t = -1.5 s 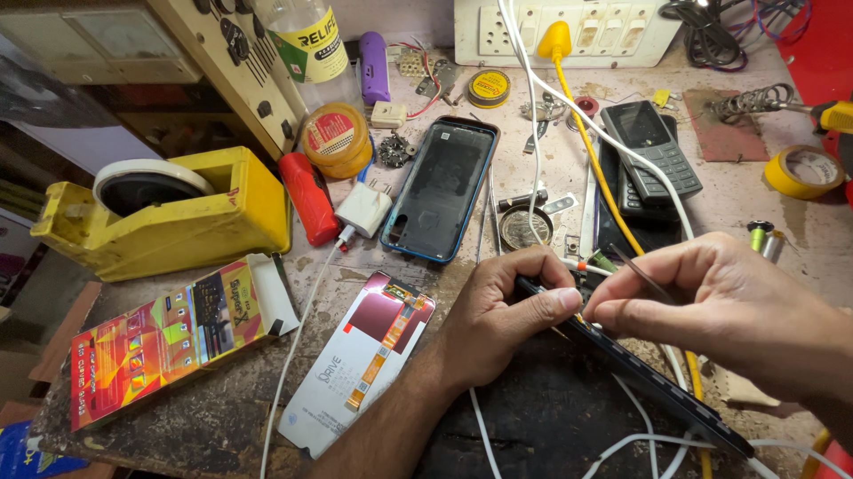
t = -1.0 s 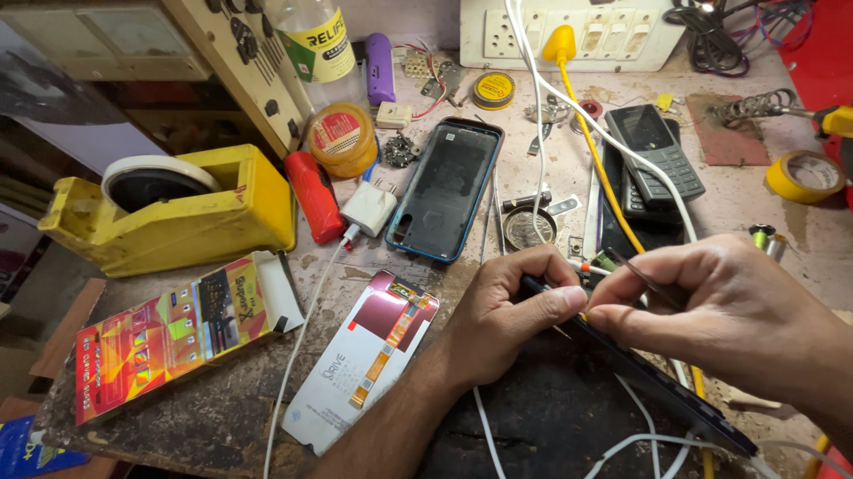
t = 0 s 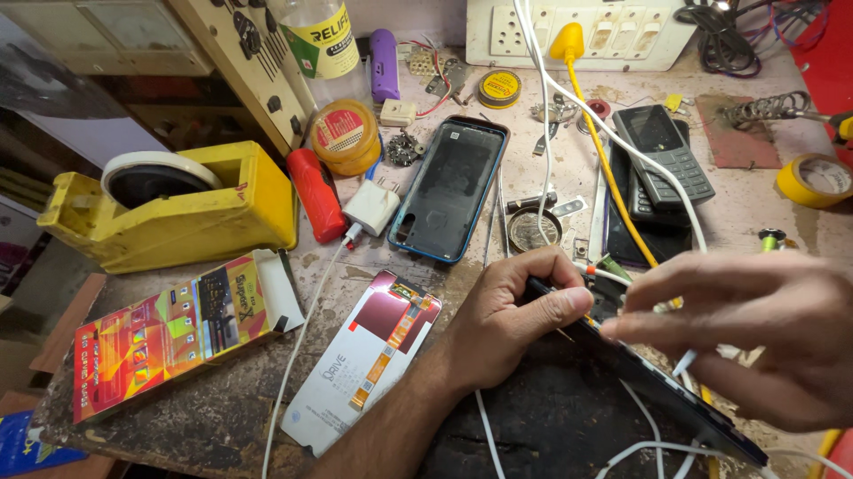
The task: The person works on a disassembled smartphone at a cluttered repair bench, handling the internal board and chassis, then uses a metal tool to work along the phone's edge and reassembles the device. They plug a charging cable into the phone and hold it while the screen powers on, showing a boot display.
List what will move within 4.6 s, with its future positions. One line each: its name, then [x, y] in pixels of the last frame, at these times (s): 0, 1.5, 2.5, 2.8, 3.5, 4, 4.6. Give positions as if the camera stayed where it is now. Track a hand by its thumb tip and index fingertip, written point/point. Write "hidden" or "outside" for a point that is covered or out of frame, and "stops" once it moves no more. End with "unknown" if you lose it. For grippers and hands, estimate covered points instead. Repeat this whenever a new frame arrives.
metal tweezers: [685, 361] hidden [646, 359] [660, 356] [621, 341] [778, 211] [677, 252]
left hand: [583, 300]/[574, 309] [585, 310]/[580, 311] [590, 354]/[576, 331] [588, 351]/[581, 322] [591, 352]/[586, 317] [595, 357]/[583, 335] [592, 358]/[571, 330]
right hand: [680, 338]/[616, 318] [651, 362]/[636, 330] [657, 359]/[609, 326] [674, 345]/[618, 322] [650, 346]/[593, 323] [733, 241]/[684, 216] [660, 270]/[670, 249]

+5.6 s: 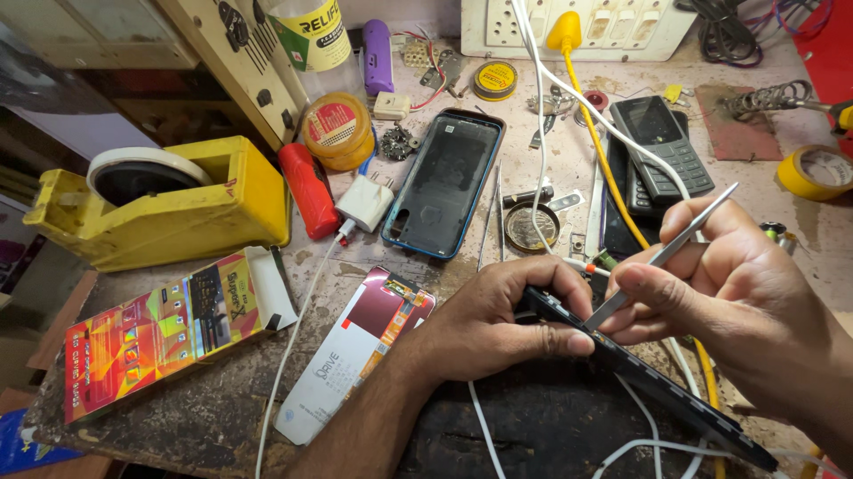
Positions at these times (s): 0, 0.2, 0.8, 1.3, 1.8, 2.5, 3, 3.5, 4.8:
black smartphone with printed screen film: [650, 379] [649, 378] [649, 378] [647, 382] [646, 377] [640, 346] [630, 331] [573, 242] [576, 256]
metal tweezers: [664, 255] [661, 257] [662, 257] [701, 221] [647, 212] [634, 241] [599, 238] hidden hidden
white charging cable: [656, 443] [656, 443] [656, 443] [656, 443] [656, 443] [678, 429] [683, 422] [689, 391] [653, 428]
left hand: [586, 353]/[575, 331] [587, 353]/[578, 326] [587, 353]/[577, 327] [586, 360]/[581, 325] [586, 352]/[584, 326] [582, 316]/[593, 263] [530, 301]/[564, 213] [487, 235]/[535, 198] [542, 316]/[514, 174]
right hand: [643, 275]/[655, 242] [654, 263]/[654, 241] [653, 275]/[653, 241] [705, 212]/[691, 209] [651, 254]/[655, 221] [686, 252]/[683, 244] [695, 340]/[648, 328] [657, 256]/[601, 258] [610, 280]/[570, 254]

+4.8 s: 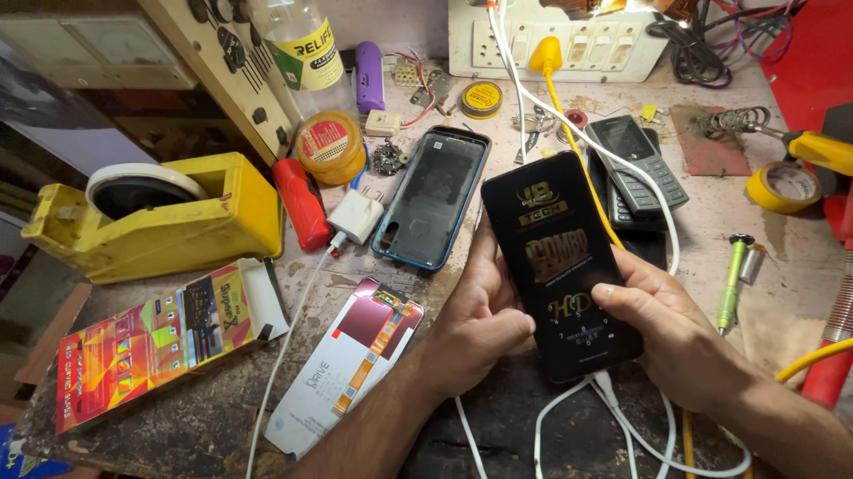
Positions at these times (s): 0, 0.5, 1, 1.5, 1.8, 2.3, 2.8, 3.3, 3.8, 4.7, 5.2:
black smartphone with printed screen film: [561, 267] [557, 267] [561, 267] [550, 262] [551, 263] [550, 266] [556, 265] [554, 261] [549, 262] [562, 235] [562, 234]
white charging cable: [634, 434] [632, 434] [631, 432] [620, 429] [618, 432] [613, 436] [612, 444] [612, 439] [607, 436] [589, 412] [590, 413]
left hand: [529, 326]/[501, 189] [551, 328]/[502, 188] [562, 336]/[503, 184] [520, 322]/[497, 193] [518, 321]/[501, 192] [516, 320]/[484, 191] [522, 327]/[517, 183] [522, 319]/[518, 178] [529, 316]/[506, 184] [556, 345]/[496, 191] [557, 347]/[498, 189]
right hand: [594, 291]/[556, 266] [585, 315]/[563, 262] [609, 309]/[563, 253] [616, 335]/[552, 264] [603, 341]/[550, 261] [573, 359]/[549, 268] [616, 378]/[563, 259] [599, 375]/[551, 251] [590, 370]/[542, 260] [579, 340]/[556, 227] [599, 319]/[555, 240]

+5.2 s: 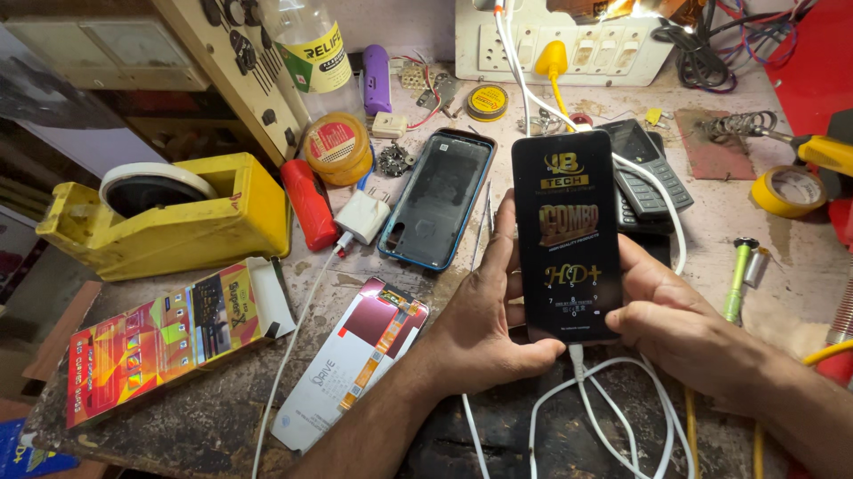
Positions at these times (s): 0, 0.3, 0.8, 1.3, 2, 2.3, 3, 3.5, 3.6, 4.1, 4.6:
black smartphone with printed screen film: [566, 237] [567, 237] [568, 237] [568, 237] [571, 240] [571, 240] [570, 240] [585, 232] stops
right hand: [603, 322]/[559, 242] [594, 318]/[561, 235] [598, 317]/[561, 242] [600, 314]/[560, 242] [579, 320]/[562, 236] [582, 320]/[566, 237] [589, 321]/[570, 235] [595, 331]/[580, 234] [595, 331]/[580, 234] [593, 330]/[579, 232] [584, 326]/[573, 240]

